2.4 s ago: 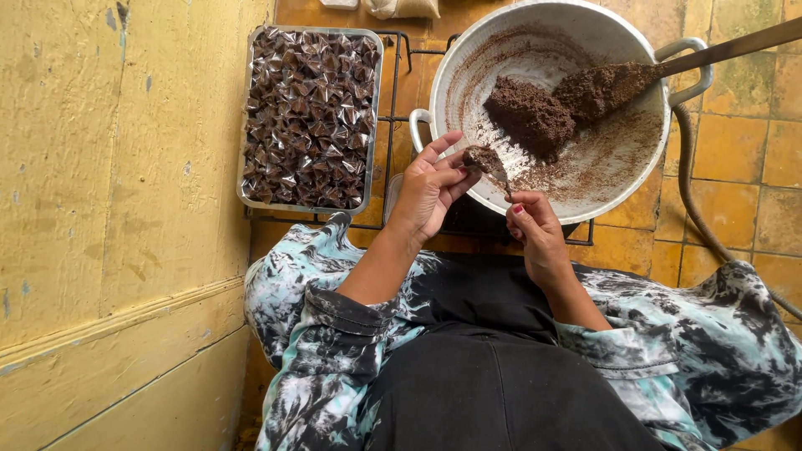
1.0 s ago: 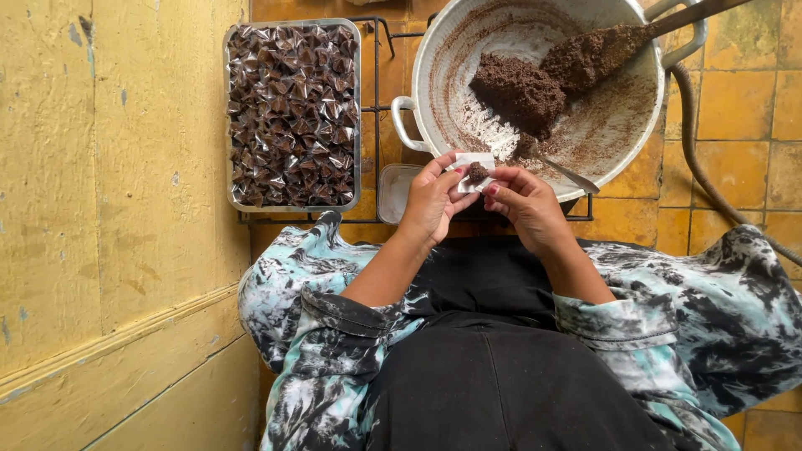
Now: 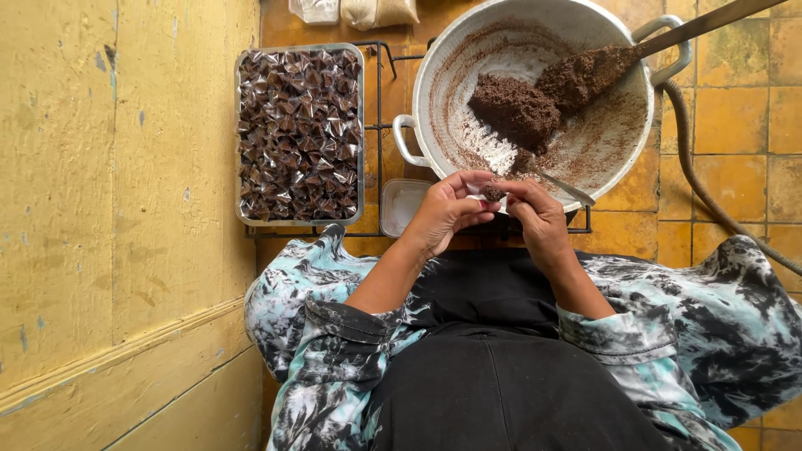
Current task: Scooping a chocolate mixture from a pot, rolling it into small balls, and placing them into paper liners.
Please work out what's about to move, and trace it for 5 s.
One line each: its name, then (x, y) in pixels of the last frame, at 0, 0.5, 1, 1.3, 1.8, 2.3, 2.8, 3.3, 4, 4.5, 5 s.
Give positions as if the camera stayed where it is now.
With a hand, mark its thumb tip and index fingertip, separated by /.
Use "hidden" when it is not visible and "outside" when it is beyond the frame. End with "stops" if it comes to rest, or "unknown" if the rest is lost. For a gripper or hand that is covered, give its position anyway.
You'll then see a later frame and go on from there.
chocolate portion in clear wrapper: (491, 193) (490, 194) (496, 192) (504, 198) (507, 212) (506, 211) (500, 202) (504, 216) (500, 202) stops
left hand: (486, 205)/(490, 176) (489, 196)/(491, 177) (489, 192)/(494, 176) (492, 194)/(500, 179) (500, 210)/(511, 195) (506, 213)/(510, 195) (492, 195)/(501, 182) (495, 206)/(500, 202) (490, 192)/(492, 185) (489, 191)/(491, 182) (497, 198)/(497, 188)
right hand: (507, 200)/(495, 183) (507, 213)/(519, 202) (514, 202)/(520, 197) (513, 203)/(516, 176) (527, 207)/(491, 172) (516, 202)/(505, 170) (509, 201)/(510, 201) (515, 201)/(512, 207) (514, 203)/(514, 188) stops

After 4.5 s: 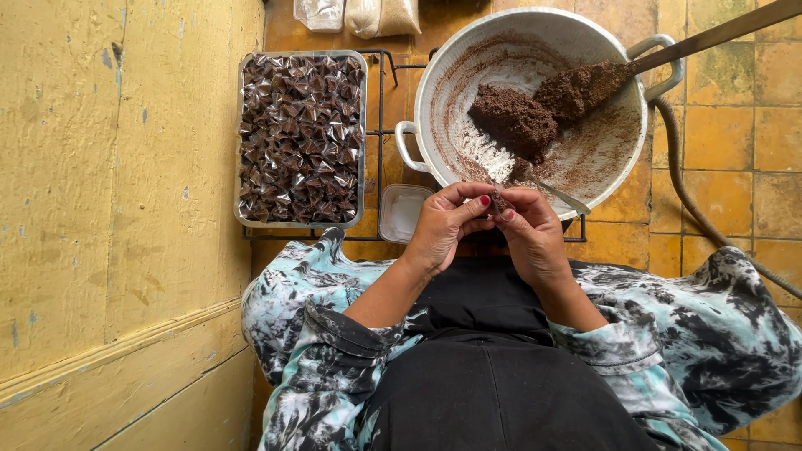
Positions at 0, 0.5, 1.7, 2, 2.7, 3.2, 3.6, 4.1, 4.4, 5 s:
chocolate portion in clear wrapper: (497, 203) (501, 206) (502, 210) (507, 210) (505, 214) (505, 212) (506, 199) (203, 168) hidden hidden
left hand: (490, 198)/(492, 189) (497, 205)/(497, 195) (491, 199)/(498, 193) (502, 210)/(501, 199) (500, 207)/(504, 196) (500, 208)/(499, 197) (495, 203)/(497, 191) (210, 183)/(194, 165) (259, 221)/(260, 210) (259, 205)/(259, 197)
right hand: (507, 209)/(507, 195) (511, 208)/(511, 198) (514, 206)/(510, 203) (518, 208)/(517, 205) (544, 198)/(514, 186) (513, 210)/(513, 204) (532, 206)/(524, 196) (526, 203)/(522, 196) (515, 207)/(511, 202) (513, 204)/(509, 201)

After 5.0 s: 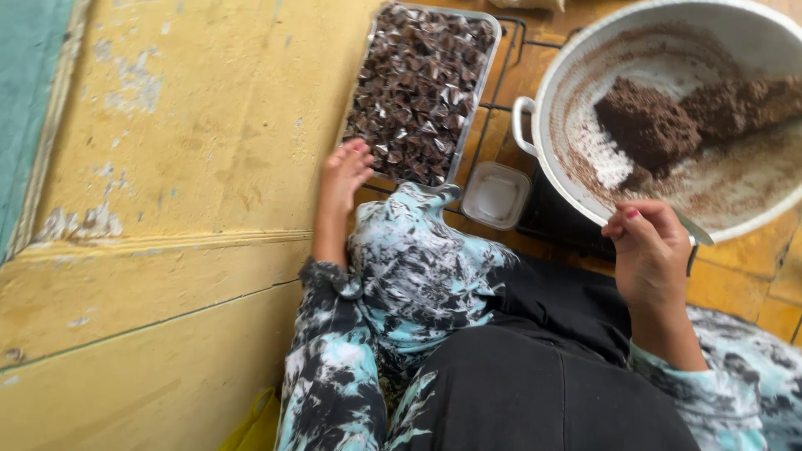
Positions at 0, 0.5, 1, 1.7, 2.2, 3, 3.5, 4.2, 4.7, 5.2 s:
metal spoon: (687, 224) (687, 224) (687, 224) (687, 205) (669, 173) (645, 152) (638, 157) (634, 191) (631, 183) (617, 196)
chocolate portion in clear wrapper: hidden hidden hidden hidden (526, 149) (544, 150) (545, 156) (535, 156) hidden hidden
left hand: (362, 151)/(363, 144) (511, 202)/(509, 195) (471, 210)/(452, 194) (493, 197)/(501, 180) (522, 139)/(535, 134) (530, 154)/(548, 142) (535, 157)/(551, 148) (528, 152)/(546, 145) (515, 154)/(541, 140) (520, 159)/(543, 136)
right hand: (627, 212)/(623, 208) (620, 227)/(621, 210) (633, 238)/(640, 222) (704, 248)/(688, 232) (674, 202)/(674, 194) (647, 201)/(649, 163) (652, 202)/(645, 165) (652, 215)/(639, 202) (639, 209)/(637, 191) (632, 218)/(624, 202)

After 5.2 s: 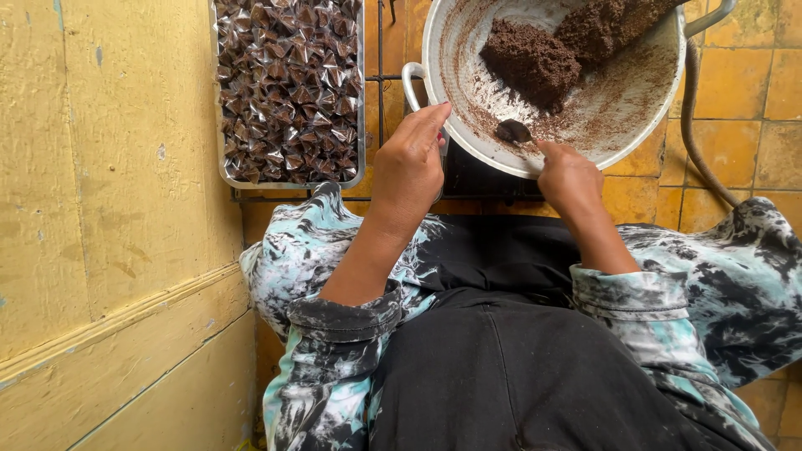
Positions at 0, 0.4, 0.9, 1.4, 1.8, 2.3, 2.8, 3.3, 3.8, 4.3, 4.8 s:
metal spoon: (533, 142) (533, 132) (542, 143) (532, 124) (515, 132) (512, 139) (525, 133) (563, 137) (587, 126) stops
chocolate portion in clear wrapper: hidden hidden hidden (480, 122) (483, 117) (471, 122) (470, 117) (481, 133) (501, 150) (506, 156) (527, 161)
left hand: (434, 133)/(450, 104) (435, 137)/(458, 107) (459, 139)/(478, 116) (478, 145)/(474, 101) (483, 137)/(468, 92) (470, 132)/(454, 89) (464, 131)/(449, 86) (464, 132)/(459, 103) (486, 142)/(489, 127) (492, 148)/(498, 143) (528, 171)/(529, 144)
right hand: (552, 159)/(540, 145) (552, 150)/(540, 137) (558, 160)/(545, 144) (544, 161)/(539, 142) (530, 162)/(526, 146) (521, 167)/(521, 150) (536, 160)/(535, 143) (566, 149)/(567, 137) (517, 159)/(514, 140) (534, 159)/(517, 142) (548, 162)/(546, 148)

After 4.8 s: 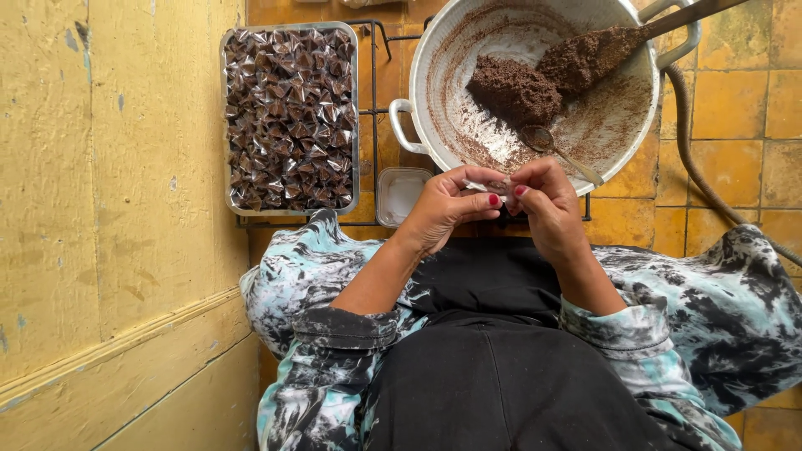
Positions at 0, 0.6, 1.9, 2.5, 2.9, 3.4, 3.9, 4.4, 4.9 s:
left hand: (498, 198)/(500, 173) (491, 192)/(497, 171) (499, 198)/(503, 180) (491, 193)/(496, 186) (485, 184)/(488, 180) (482, 183)/(485, 173) (492, 188)/(495, 177) (495, 193)/(495, 184) (478, 180)/(476, 163)
right hand: (519, 189)/(517, 176) (522, 192)/(532, 178) (520, 188)/(519, 158) (509, 193)/(507, 195) (512, 195)/(510, 177) (500, 193)/(500, 176) (506, 194)/(510, 180) (507, 191)/(505, 185) (509, 184)/(502, 180)

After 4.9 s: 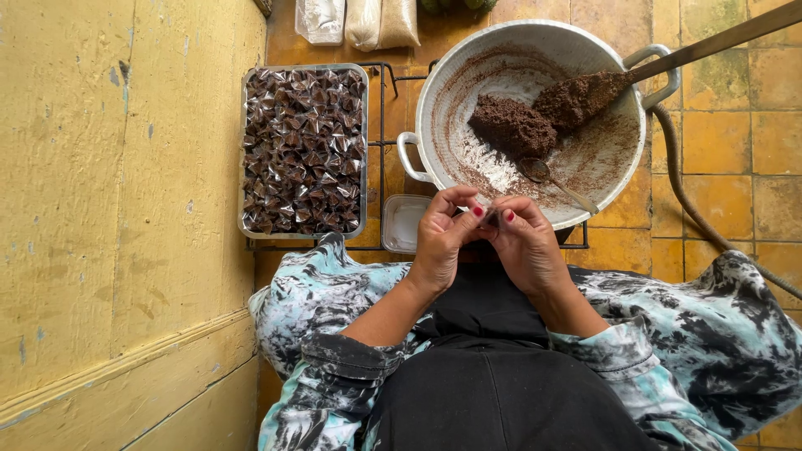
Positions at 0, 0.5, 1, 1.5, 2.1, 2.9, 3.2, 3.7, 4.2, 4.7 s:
chocolate portion in clear wrapper: (486, 210) (497, 219) (501, 214) (382, 221) hidden hidden hidden hidden hidden hidden
left hand: (480, 206)/(477, 191) (495, 217)/(494, 204) (494, 214)/(489, 199) (463, 208)/(464, 192) (431, 198)/(433, 183) (324, 161)/(320, 145) (335, 161)/(331, 144) (352, 157)/(352, 144) (357, 160)/(357, 146) (361, 161)/(360, 145)
right hand: (508, 210)/(502, 207) (508, 215)/(507, 211) (519, 207)/(513, 201) (384, 219)/(380, 211) (371, 210)/(360, 206) (427, 211)/(423, 208) (444, 224)/(440, 220) (454, 230)/(449, 226) (450, 234)/(445, 230) (416, 221)/(411, 216)

